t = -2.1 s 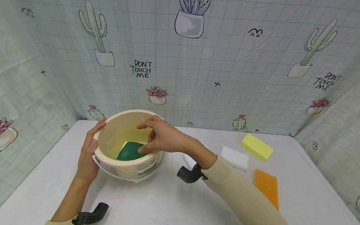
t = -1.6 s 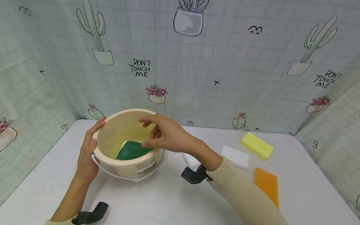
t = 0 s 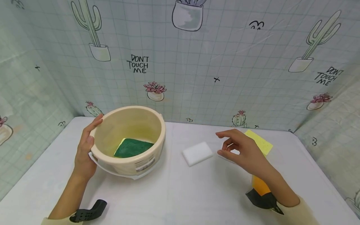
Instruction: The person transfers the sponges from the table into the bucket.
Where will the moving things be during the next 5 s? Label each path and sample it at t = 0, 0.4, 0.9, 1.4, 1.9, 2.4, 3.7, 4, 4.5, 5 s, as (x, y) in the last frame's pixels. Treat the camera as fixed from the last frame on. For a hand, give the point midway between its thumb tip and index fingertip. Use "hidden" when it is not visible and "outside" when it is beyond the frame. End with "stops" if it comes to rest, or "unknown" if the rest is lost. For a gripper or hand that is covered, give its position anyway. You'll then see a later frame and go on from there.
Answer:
orange sponge: (262, 185) (262, 185) (262, 185) (262, 185) (268, 187) (257, 189) (248, 196) (248, 193) (248, 185) (243, 177)
right hand: (217, 146) (238, 158) (257, 167) (269, 176) (270, 181) (263, 181) (255, 189) (255, 187) (255, 182) (249, 174)

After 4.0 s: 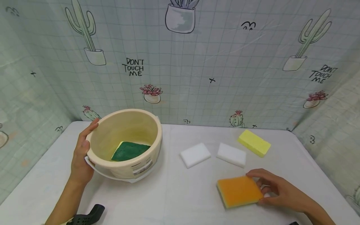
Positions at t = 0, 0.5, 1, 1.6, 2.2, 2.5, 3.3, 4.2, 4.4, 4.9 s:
orange sponge: (240, 192) (239, 185) (233, 176) (222, 165) (209, 153) (202, 148) (170, 136) (131, 132) (127, 133) (121, 137)
right hand: (253, 187) (252, 182) (246, 173) (235, 162) (224, 154) (218, 149) (187, 139) (149, 133) (144, 134) (137, 135)

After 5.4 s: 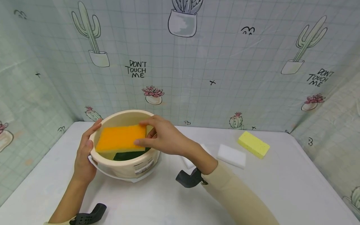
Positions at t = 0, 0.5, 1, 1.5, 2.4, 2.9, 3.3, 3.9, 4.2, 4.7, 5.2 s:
orange sponge: (121, 139) (122, 139) (122, 139) (122, 139) (129, 151) stops
right hand: (136, 135) (137, 134) (136, 133) (136, 132) (140, 133) (169, 132) (190, 135) (235, 139) (252, 144) (265, 146) (266, 147)

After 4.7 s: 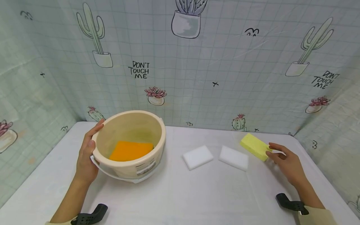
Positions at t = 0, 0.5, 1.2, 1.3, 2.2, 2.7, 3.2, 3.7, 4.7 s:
yellow sponge: (256, 147) (256, 147) (257, 146) (257, 146) (257, 147) (258, 147) (256, 143) (252, 141) (230, 133)
right hand: (268, 148) (269, 149) (268, 151) (268, 152) (268, 152) (268, 152) (268, 148) (266, 144) (245, 136)

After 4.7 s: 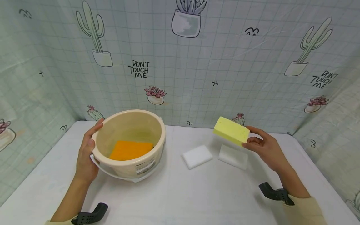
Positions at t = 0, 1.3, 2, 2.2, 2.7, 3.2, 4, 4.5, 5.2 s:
yellow sponge: (231, 131) (195, 120) (172, 121) (162, 123) (142, 128) (129, 134) (124, 140) stops
right hand: (245, 135) (211, 124) (188, 124) (179, 125) (159, 128) (145, 132) (138, 135) stops

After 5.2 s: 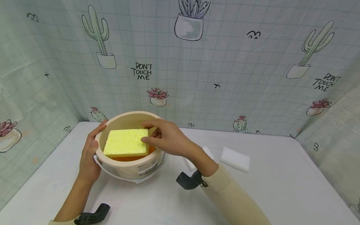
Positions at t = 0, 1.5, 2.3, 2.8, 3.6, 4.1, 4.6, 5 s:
yellow sponge: (127, 143) (132, 150) stops
right hand: (140, 134) (186, 137) (205, 151) (207, 153) (203, 158) (198, 163) (199, 167) (199, 168)

